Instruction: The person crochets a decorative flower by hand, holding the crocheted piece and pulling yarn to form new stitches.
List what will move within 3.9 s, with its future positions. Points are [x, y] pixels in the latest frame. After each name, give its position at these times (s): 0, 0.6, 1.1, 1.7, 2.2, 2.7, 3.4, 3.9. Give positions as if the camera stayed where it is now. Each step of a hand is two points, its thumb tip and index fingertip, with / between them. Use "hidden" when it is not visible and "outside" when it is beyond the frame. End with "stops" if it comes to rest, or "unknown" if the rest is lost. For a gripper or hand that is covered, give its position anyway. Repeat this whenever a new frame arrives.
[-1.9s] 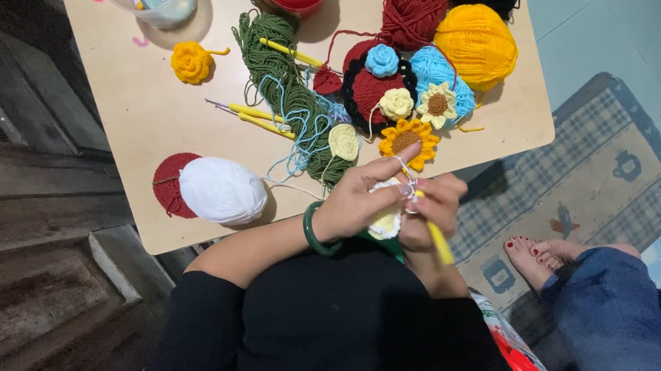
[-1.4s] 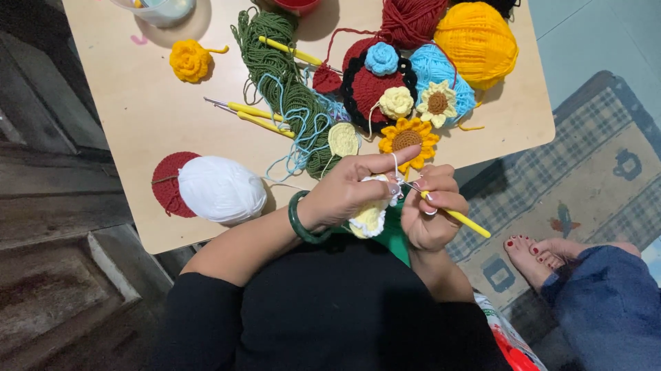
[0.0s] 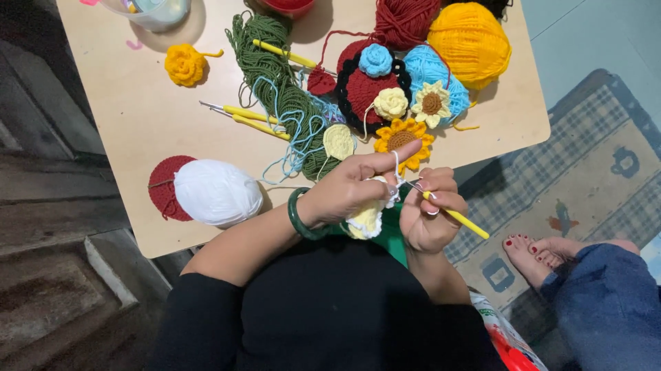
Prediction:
yellow-handled crochet hook: [449, 211] [449, 200] [455, 195] [448, 199] [445, 198] [443, 192] [439, 192] [459, 175]
pale yellow crochet piece with white edging: [368, 211] [368, 212] [395, 200] [394, 197] [395, 191] [389, 192] [385, 192] [401, 191]
left hand: [387, 192]/[413, 145] [390, 197]/[417, 159] [394, 180]/[413, 151] [401, 185]/[404, 130] [409, 192]/[404, 127] [402, 175]/[387, 106] [394, 185]/[384, 121] [385, 190]/[382, 167]
right hand: [431, 205]/[428, 202] [438, 203]/[433, 198] [436, 191]/[431, 187] [425, 188]/[423, 183] [428, 176]/[425, 175] [422, 178]/[422, 172] [408, 175]/[423, 171] [447, 170]/[443, 163]

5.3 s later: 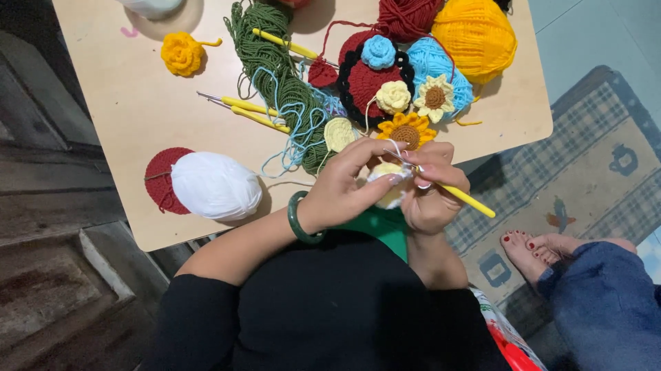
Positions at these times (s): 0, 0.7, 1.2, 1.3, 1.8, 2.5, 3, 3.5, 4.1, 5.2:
yellow-handled crochet hook: [452, 190] [455, 182] [462, 175] [468, 178] [469, 201] [437, 233] [428, 227] [454, 219] [470, 194] [446, 228]
pale yellow crochet piece with white edging: [387, 183] [384, 194] [376, 189] [374, 187] [374, 183] [374, 185] [389, 192] [378, 195] [386, 182] [383, 196]
left hand: [394, 179]/[400, 149] [396, 184]/[403, 139] [393, 178]/[404, 139] [392, 179]/[404, 140] [383, 181]/[397, 146] [392, 182]/[398, 144] [401, 189]/[403, 137] [393, 191]/[395, 127] [393, 181]/[413, 132] [412, 189]/[416, 126]
right hand: [422, 181]/[419, 175] [427, 176]/[421, 173] [439, 172]/[430, 170] [441, 176]/[431, 174] [430, 190]/[420, 187] [404, 210]/[405, 202] [404, 201]/[408, 196] [428, 216]/[423, 201] [458, 197]/[442, 189] [429, 230]/[421, 210]

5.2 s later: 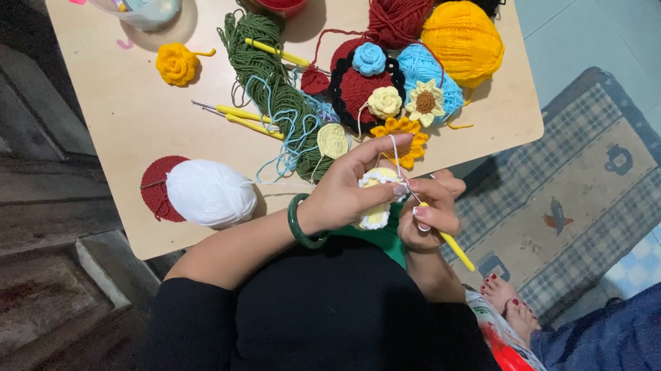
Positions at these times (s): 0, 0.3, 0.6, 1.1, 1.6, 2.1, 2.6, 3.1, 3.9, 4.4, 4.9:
yellow-handled crochet hook: [440, 229] [438, 227] [449, 208] [443, 193] [448, 221] [453, 219] [453, 221] [459, 187] [426, 219] stops
pale yellow crochet piece with white edging: [377, 198] [375, 197] [377, 199] [372, 197] [366, 197] [363, 196] [361, 195] [370, 195] [381, 193] [391, 205] [389, 205]
left hand: [404, 191]/[407, 129] [402, 188]/[409, 134] [399, 189]/[412, 131] [392, 187]/[407, 126] [380, 193]/[409, 145] [377, 193]/[412, 154] [372, 194]/[413, 162] [390, 195]/[421, 151] [402, 177]/[416, 133] [412, 194]/[421, 143] [414, 200]/[420, 135]
right hand: [423, 231]/[415, 211] [421, 229]/[416, 210] [439, 208]/[427, 202] [440, 193]/[430, 190] [431, 216]/[421, 206] [430, 215]/[414, 208] [427, 215]/[411, 209] [449, 186]/[434, 185] [410, 207]/[416, 199] [413, 208]/[409, 206] [408, 201]/[409, 209]

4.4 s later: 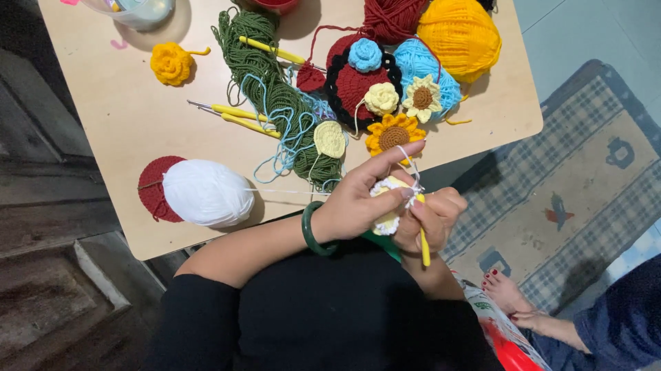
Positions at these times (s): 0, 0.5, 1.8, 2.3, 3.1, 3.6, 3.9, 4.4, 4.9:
yellow-handled crochet hook: [422, 222] [420, 218] [456, 211] [446, 200] [445, 208] [451, 205] [437, 210] [443, 206] [454, 203]
pale yellow crochet piece with white edging: [389, 204] [388, 203] [366, 205] [371, 203] [374, 205] [359, 208] [371, 202] [371, 206] [360, 206]
left hand: [410, 192]/[419, 141] [412, 198]/[418, 133] [386, 202]/[409, 138] [392, 193]/[412, 135] [397, 192]/[414, 135] [383, 195]/[412, 146] [392, 191]/[415, 140] [394, 190]/[414, 139] [380, 192]/[409, 150]
right hand: [412, 206]/[408, 205] [407, 200]/[408, 207] [449, 212]/[436, 205] [439, 197]/[430, 196] [438, 205]/[434, 206] [452, 205]/[443, 203] [420, 198]/[416, 194] [435, 204]/[431, 200] [456, 206]/[445, 201]

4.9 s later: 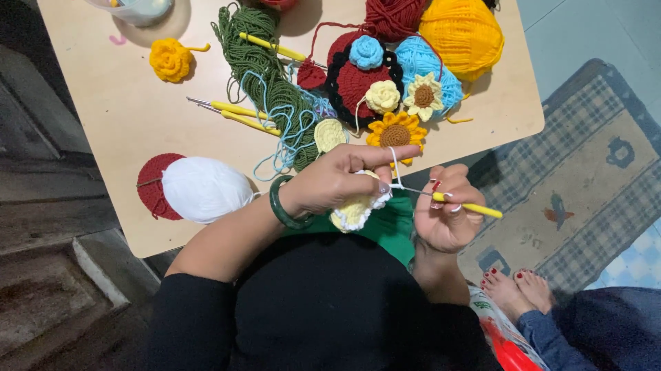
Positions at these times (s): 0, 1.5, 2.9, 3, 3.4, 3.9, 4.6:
yellow-handled crochet hook: [454, 201] [435, 174] [442, 169] [449, 172] [457, 192] [445, 207] [456, 199]
pale yellow crochet piece with white edging: [359, 203] [388, 178] [371, 178] stops
left hand: [380, 189]/[410, 147] [394, 164]/[396, 112] [383, 178]/[381, 108] [381, 177]/[381, 107] stops
right hand: [456, 204]/[445, 198] [423, 168]/[420, 161] [439, 172]/[430, 168] [439, 176]/[430, 172] [437, 187]/[427, 184] [417, 194]/[414, 185] [437, 190]/[426, 189]

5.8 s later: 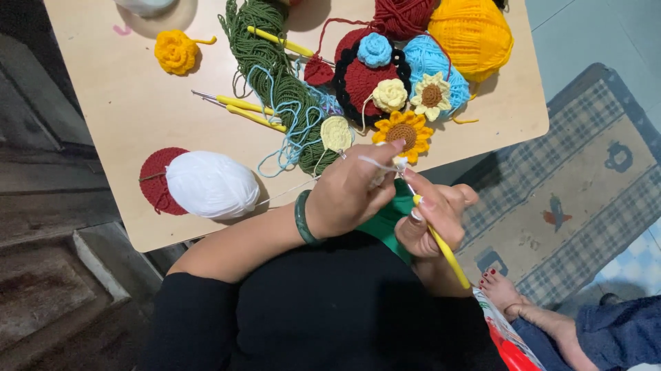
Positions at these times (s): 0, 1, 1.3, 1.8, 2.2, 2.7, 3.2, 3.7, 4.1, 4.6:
yellow-handled crochet hook: [437, 235] [441, 222] [434, 219] [458, 219] [464, 215] [460, 208] [448, 222] [437, 229] [424, 230] [443, 212]
pale yellow crochet piece with white edging: [388, 172] [378, 187] [393, 196] [375, 201] [370, 186] [370, 187] [379, 185] [387, 193] [384, 191] [381, 186]
left hand: [391, 167]/[404, 141] [398, 182]/[390, 102] [405, 189]/[383, 97] [391, 197]/[392, 109] [385, 185]/[393, 109] [383, 183]/[403, 118] [404, 182]/[416, 123] [408, 191]/[416, 138] [411, 184]/[407, 126] [399, 181]/[394, 110]
right hand: [413, 216]/[418, 202] [421, 206]/[423, 194] [421, 209]/[423, 202] [443, 226]/[438, 206] [454, 225]/[444, 203] [453, 215]/[437, 199] [438, 224]/[428, 205] [410, 230]/[421, 219] [398, 225]/[411, 216] [436, 206]/[430, 201]

